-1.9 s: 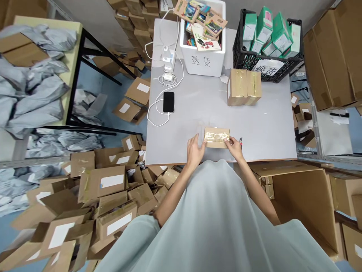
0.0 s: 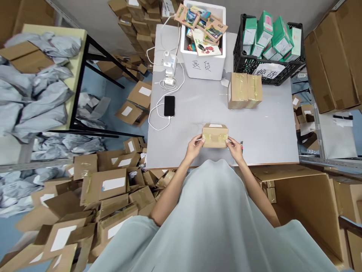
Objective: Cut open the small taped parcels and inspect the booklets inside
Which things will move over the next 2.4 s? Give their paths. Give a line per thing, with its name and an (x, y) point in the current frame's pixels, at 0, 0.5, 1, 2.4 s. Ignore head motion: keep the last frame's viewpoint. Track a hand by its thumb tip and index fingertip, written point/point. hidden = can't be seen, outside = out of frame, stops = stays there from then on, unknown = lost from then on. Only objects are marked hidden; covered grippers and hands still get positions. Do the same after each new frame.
small taped cardboard parcel with white label: (215, 136) (213, 140) (207, 144) (209, 141)
left hand: (205, 139)/(204, 135) (199, 141)/(199, 136) (196, 145)/(194, 139) (226, 103)/(223, 95)
right hand: (226, 140)/(224, 137) (230, 138)/(228, 139) (219, 148)/(218, 147) (250, 99)/(250, 98)

